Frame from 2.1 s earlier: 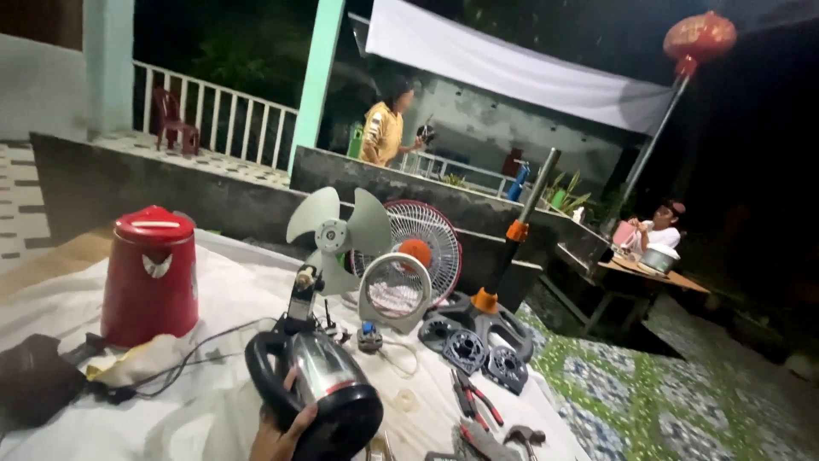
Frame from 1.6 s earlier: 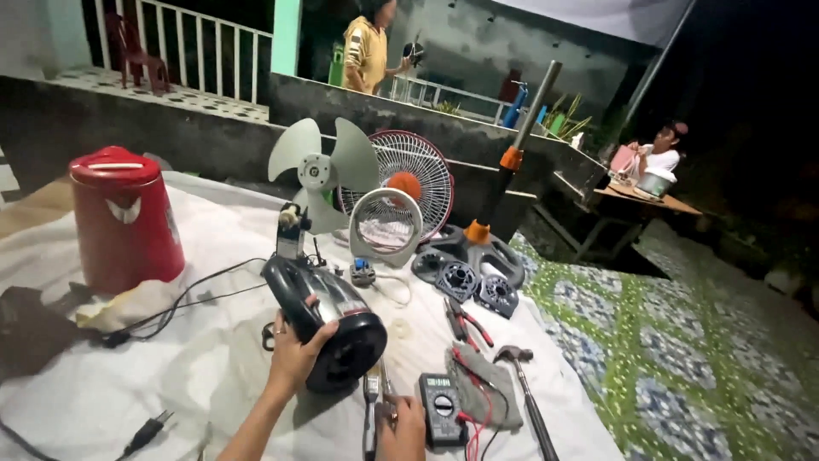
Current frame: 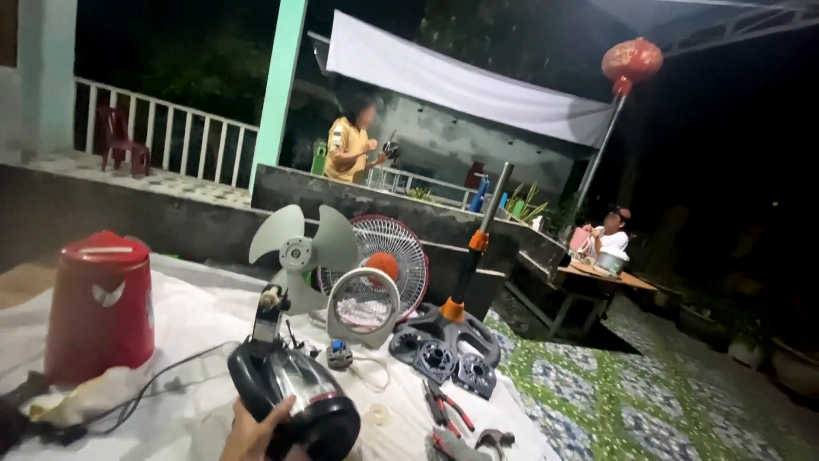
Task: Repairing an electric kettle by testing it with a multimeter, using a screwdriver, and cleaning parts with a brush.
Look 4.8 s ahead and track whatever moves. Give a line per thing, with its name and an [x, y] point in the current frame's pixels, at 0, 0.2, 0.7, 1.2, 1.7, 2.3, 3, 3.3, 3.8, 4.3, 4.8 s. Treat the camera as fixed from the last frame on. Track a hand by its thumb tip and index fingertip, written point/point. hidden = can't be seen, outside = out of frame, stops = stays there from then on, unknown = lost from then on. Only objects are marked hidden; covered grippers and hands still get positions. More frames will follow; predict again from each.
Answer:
steel and black electric kettle: [299, 402] [289, 404] [238, 416] [238, 416] [249, 418] [288, 404] [294, 401] [301, 399] [319, 400] [284, 415] [274, 419]
left hand: [293, 400]/[256, 397] [270, 400]/[220, 390] unknown
right hand: [265, 420]/[285, 432] [309, 400]/[331, 344] [366, 355]/[366, 322] [338, 457]/[353, 427] outside outside outside outside outside/[366, 425] outside/[347, 431] outside/[338, 435]

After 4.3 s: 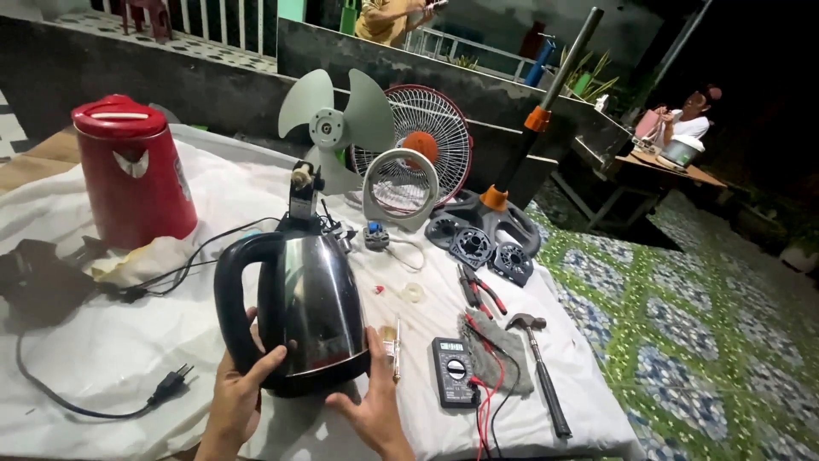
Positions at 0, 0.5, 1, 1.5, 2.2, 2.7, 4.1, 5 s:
steel and black electric kettle: [307, 311] [297, 314] [311, 303] [327, 317] [308, 327] [313, 333] [314, 329] [326, 327]
left hand: [282, 352]/[257, 308] [271, 354]/[248, 314] [300, 339]/[281, 309] [329, 403]/[306, 308] [322, 381]/[291, 312] [326, 375]/[306, 327] [326, 371]/[321, 344] [329, 379]/[320, 331]
right hand: [327, 396]/[372, 329] [312, 386]/[363, 331] [333, 362]/[375, 325] [371, 360]/[382, 327] [344, 374]/[348, 337] [346, 374]/[351, 343] [351, 379]/[353, 358] [371, 367]/[379, 336]

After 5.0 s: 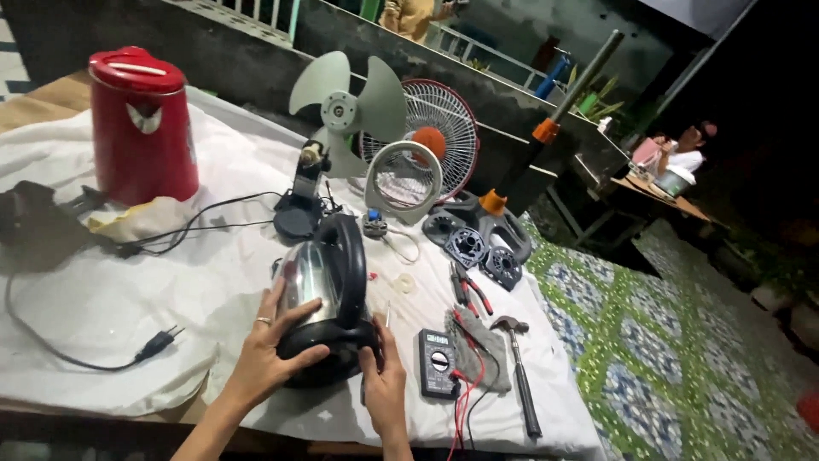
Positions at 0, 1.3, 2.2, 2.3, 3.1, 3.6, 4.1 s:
steel and black electric kettle: [325, 301] [312, 267] stops
small clear-handled screwdriver: hidden [389, 341] [356, 348] stops
left hand: [324, 350]/[319, 304] [320, 311]/[312, 273] [310, 331]/[316, 267] stops
right hand: [365, 344]/[374, 315] [387, 357]/[397, 349] [359, 367]/[361, 342] stops

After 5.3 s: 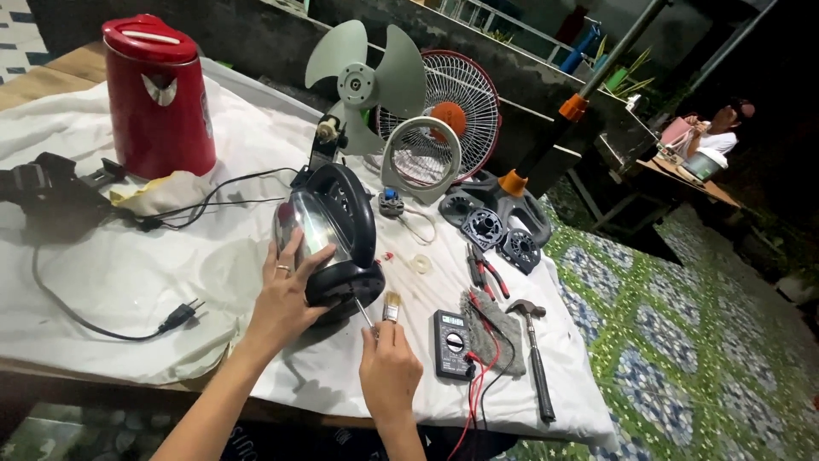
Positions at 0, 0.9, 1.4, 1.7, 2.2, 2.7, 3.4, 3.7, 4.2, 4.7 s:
small clear-handled screwdriver: [369, 320] [368, 321] [363, 327] [370, 316] [370, 320] [370, 320] [376, 331] [368, 338] [363, 335] [360, 334]
right hand: [367, 331]/[374, 334] [366, 326]/[367, 326] [350, 336]/[363, 330] [370, 324]/[372, 323] [373, 320]/[363, 323] [368, 330]/[373, 324] [372, 341]/[375, 332] [371, 349]/[369, 334] [366, 350]/[366, 331] [363, 350]/[364, 331]

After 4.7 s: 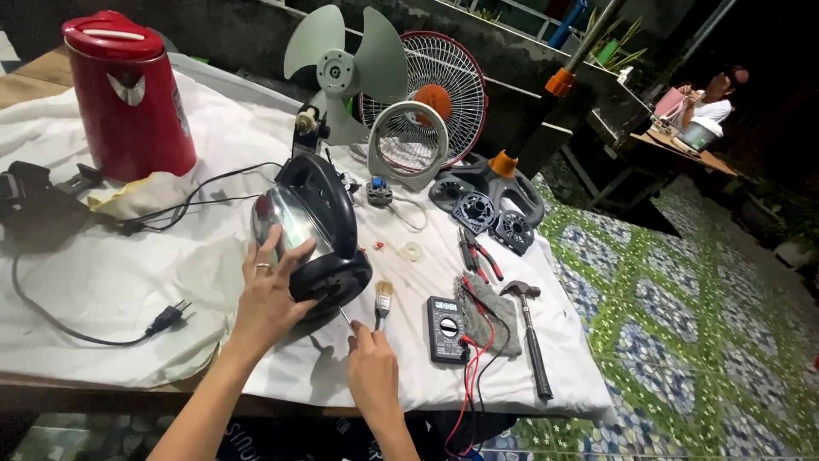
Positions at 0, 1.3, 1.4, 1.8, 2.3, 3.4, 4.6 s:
small clear-handled screwdriver: [351, 324] [355, 328] [355, 328] [355, 325] [354, 329] [356, 332] [335, 328]
left hand: [320, 303]/[313, 241] [320, 304]/[311, 243] [319, 305]/[311, 243] [321, 304]/[310, 242] [323, 303]/[312, 242] [306, 312]/[315, 240] [300, 314]/[317, 240]

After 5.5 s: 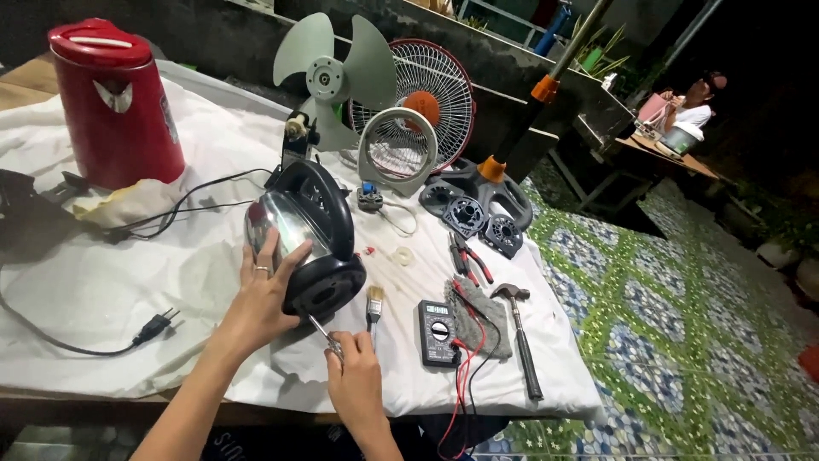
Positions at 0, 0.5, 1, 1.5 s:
steel and black electric kettle: [305, 241] [305, 239] [304, 241] [279, 255]
small clear-handled screwdriver: [329, 339] [329, 338] [330, 338] [393, 333]
left hand: [297, 318]/[309, 244] [294, 318]/[309, 244] [302, 316]/[308, 244] [268, 328]/[244, 261]
right hand: [331, 353]/[330, 338] [331, 352]/[330, 337] [332, 350]/[332, 336] [390, 341]/[392, 321]

